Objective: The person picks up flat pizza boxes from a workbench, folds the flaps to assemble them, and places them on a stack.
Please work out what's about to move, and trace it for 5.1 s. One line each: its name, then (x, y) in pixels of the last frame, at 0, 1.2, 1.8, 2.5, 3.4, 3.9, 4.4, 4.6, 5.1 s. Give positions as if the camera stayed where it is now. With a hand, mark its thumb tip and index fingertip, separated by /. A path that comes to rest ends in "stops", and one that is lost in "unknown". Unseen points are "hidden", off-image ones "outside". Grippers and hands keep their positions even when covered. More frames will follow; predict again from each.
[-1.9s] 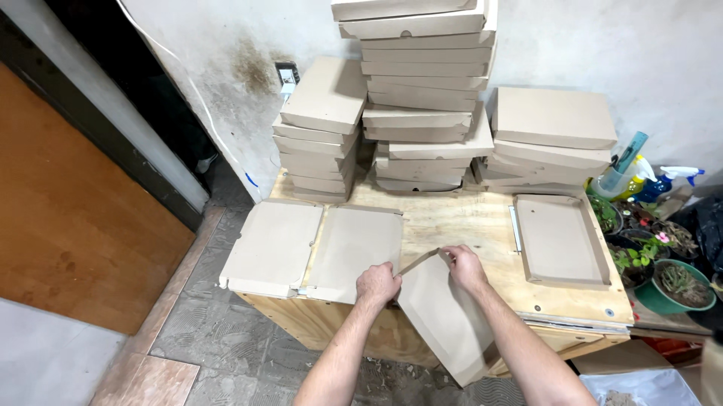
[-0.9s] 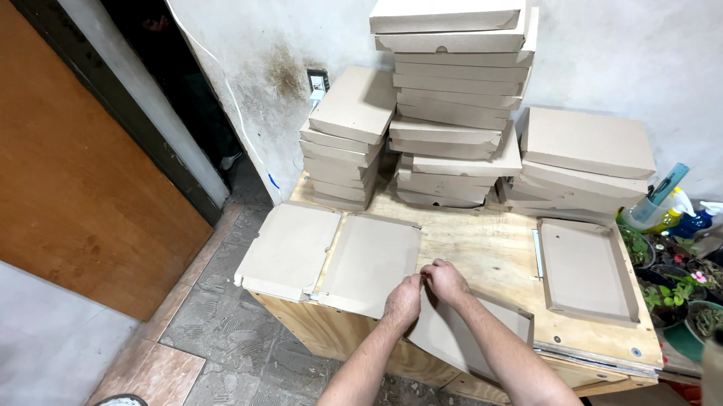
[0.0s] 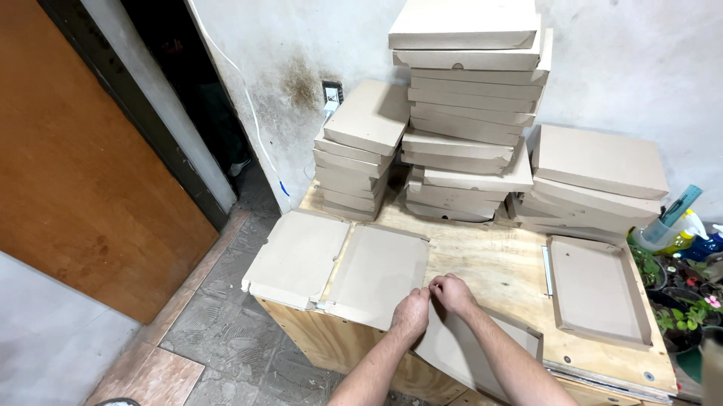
brown cardboard pizza box tray: (474, 344) (474, 322) (451, 301) (450, 331) (457, 362) (458, 365) (457, 365) (459, 362) (461, 334)
left hand: (417, 311)/(426, 297) (420, 293)/(420, 282) (402, 293)/(392, 265) (419, 296)/(420, 285) (429, 308)/(434, 297) (429, 312)/(436, 302) (432, 311)/(436, 303) (427, 309)/(432, 301) (421, 299)/(411, 276)
right hand: (434, 286)/(430, 289) (453, 282)/(453, 273) (503, 295)/(498, 281) (500, 300)/(485, 283) (444, 292)/(441, 289) (440, 291)/(440, 291) (442, 288)/(442, 291) (449, 288)/(447, 289) (492, 293)/(485, 283)

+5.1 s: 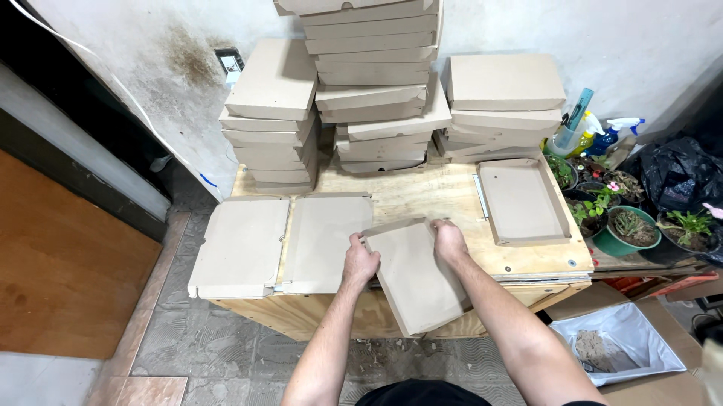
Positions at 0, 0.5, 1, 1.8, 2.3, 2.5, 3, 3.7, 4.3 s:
brown cardboard pizza box tray: (417, 275) (424, 286) (433, 303) (433, 293) (407, 257) (406, 259) (408, 263) (413, 300) (413, 307)
left hand: (374, 255)/(360, 235) (373, 252)/(369, 241) (392, 257)/(387, 254) (384, 250)/(382, 252) (345, 248)/(342, 235) (343, 250)/(339, 239) (354, 249)/(345, 241) (387, 249)/(389, 241) (390, 253)/(394, 246)
right hand: (437, 230)/(430, 223) (432, 231)/(423, 227) (405, 248)/(401, 246) (400, 243)/(405, 245) (458, 228)/(455, 217) (453, 231)/(450, 227) (445, 231)/(438, 221) (413, 238)/(405, 234) (396, 237)/(398, 237)

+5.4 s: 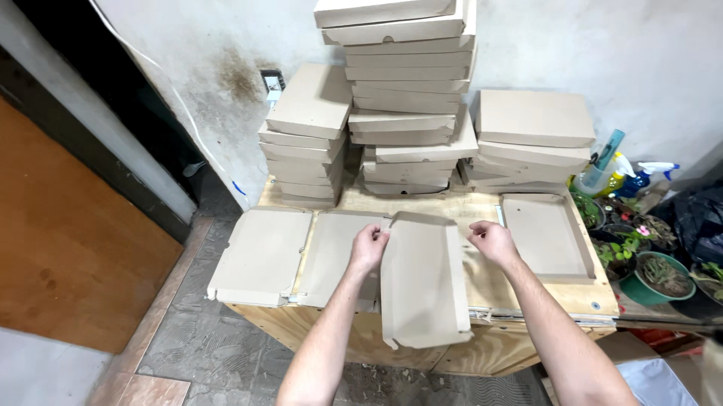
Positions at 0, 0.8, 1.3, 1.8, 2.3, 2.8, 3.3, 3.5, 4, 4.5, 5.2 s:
brown cardboard pizza box tray: (423, 280) (425, 241) (420, 269) (385, 270) (358, 272) (353, 270) (353, 269) (352, 269) (352, 270) (346, 267) (340, 274)
left hand: (390, 235)/(384, 229) (385, 245)/(386, 241) (392, 295)/(383, 278) (349, 291)/(346, 270) (326, 299)/(325, 280) (323, 294)/(320, 288) (323, 297)/(320, 288) (322, 297)/(319, 288) (328, 299)/(324, 291) (348, 299)/(338, 293) (426, 319)/(421, 304)
right hand: (469, 237)/(470, 227) (460, 262)/(464, 255) (449, 299)/(458, 288) (408, 297)/(414, 278) (388, 304)/(396, 287) (379, 303)/(388, 287) (379, 305)/(388, 286) (381, 303)/(388, 284) (382, 305)/(389, 285) (377, 306)/(380, 295) (487, 295)/(487, 284)

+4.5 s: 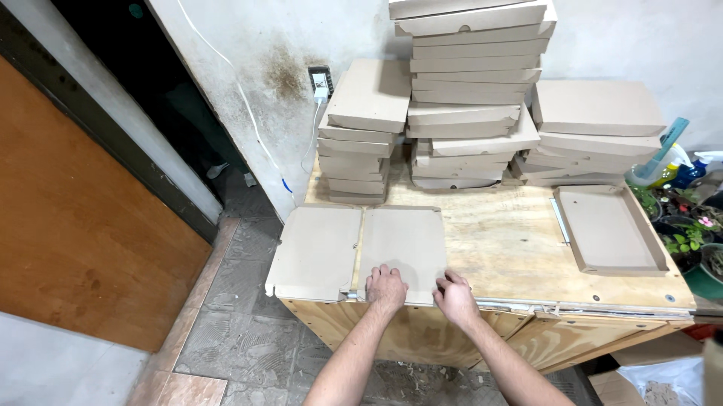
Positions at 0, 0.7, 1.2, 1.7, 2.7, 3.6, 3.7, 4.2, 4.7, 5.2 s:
brown cardboard pizza box tray: (402, 253) (416, 265) stops
brown cardboard pizza box tray with a dark spot: (610, 229) (610, 229) (596, 251) (561, 285) (554, 294) (554, 310) (553, 311) stops
left hand: (407, 283)/(395, 278) (485, 302)/(478, 288) (487, 295)/(476, 286) (491, 292)/(473, 281) (485, 284)/(468, 271) (474, 288)/(470, 282) stops
right hand: (435, 290)/(435, 280) (547, 277)/(546, 266) (556, 290)/(551, 279) (544, 270)/(537, 285) (536, 328)/(527, 328) (491, 303)/(480, 278) stops

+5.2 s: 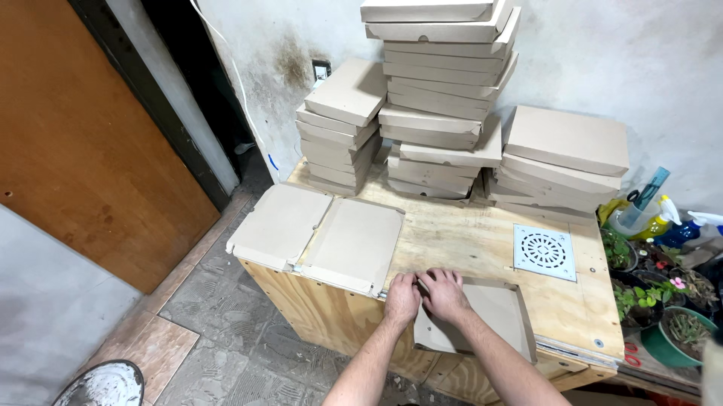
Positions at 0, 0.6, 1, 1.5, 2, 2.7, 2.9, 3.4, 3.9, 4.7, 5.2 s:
brown cardboard pizza box tray with a dark spot: (472, 319) (472, 319) (471, 319) (473, 319) (470, 318) (474, 325) (468, 337) (445, 344) (439, 342) (443, 342) (456, 330)
left hand: (415, 286)/(416, 281) (415, 284)/(415, 280) (415, 286)/(413, 281) (416, 288)/(414, 282) (413, 286)/(413, 281) (413, 293)/(412, 274) (421, 289)/(418, 296) (426, 284)/(431, 278) (421, 282)/(420, 278) (419, 283)/(421, 278) (413, 284)/(413, 268)
right hand: (426, 298)/(418, 277) (424, 296)/(417, 275) (424, 296)/(418, 272) (425, 296)/(418, 274) (421, 294)/(413, 270) (504, 292)/(493, 272) (478, 283)/(467, 272) (440, 287)/(434, 277) (434, 274)/(429, 274) (429, 270)/(435, 274) (493, 275)/(496, 271)

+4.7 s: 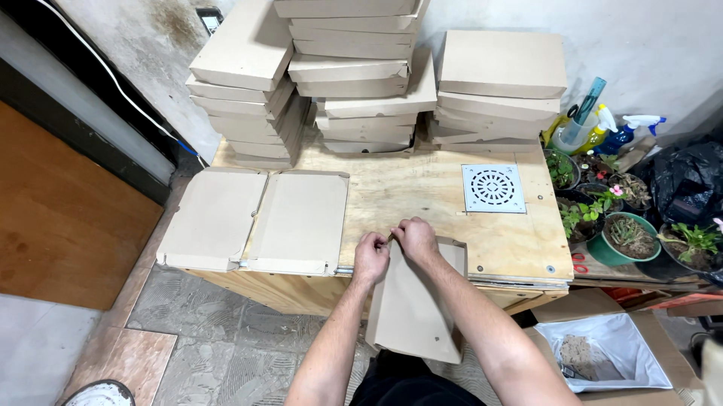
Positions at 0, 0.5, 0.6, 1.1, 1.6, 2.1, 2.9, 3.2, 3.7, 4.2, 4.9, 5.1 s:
brown cardboard pizza box tray with a dark spot: (418, 298) (429, 284) (432, 286) (441, 300) (436, 304) (436, 271) (423, 294) (423, 295) (425, 296) (424, 298) (429, 237) (435, 208)
left hand: (385, 246)/(386, 241) (379, 249)/(375, 232) (383, 249)/(376, 227) (402, 250)/(403, 238) (398, 250)/(404, 239) (381, 239)/(384, 230) (428, 233)/(417, 241) (421, 251)/(429, 241) (428, 248)/(431, 239) (423, 248)/(433, 238) (398, 200)/(401, 191) (395, 175)/(396, 167)
right hand: (393, 229)/(399, 232) (456, 222)/(458, 217) (455, 223)/(455, 222) (413, 229)/(411, 229) (404, 239)/(408, 237) (435, 233)/(435, 225) (439, 226)/(435, 226) (436, 227)/(435, 227) (435, 231)/(436, 231) (436, 232)/(436, 231) (475, 214)/(477, 210) (492, 180)/(494, 174)

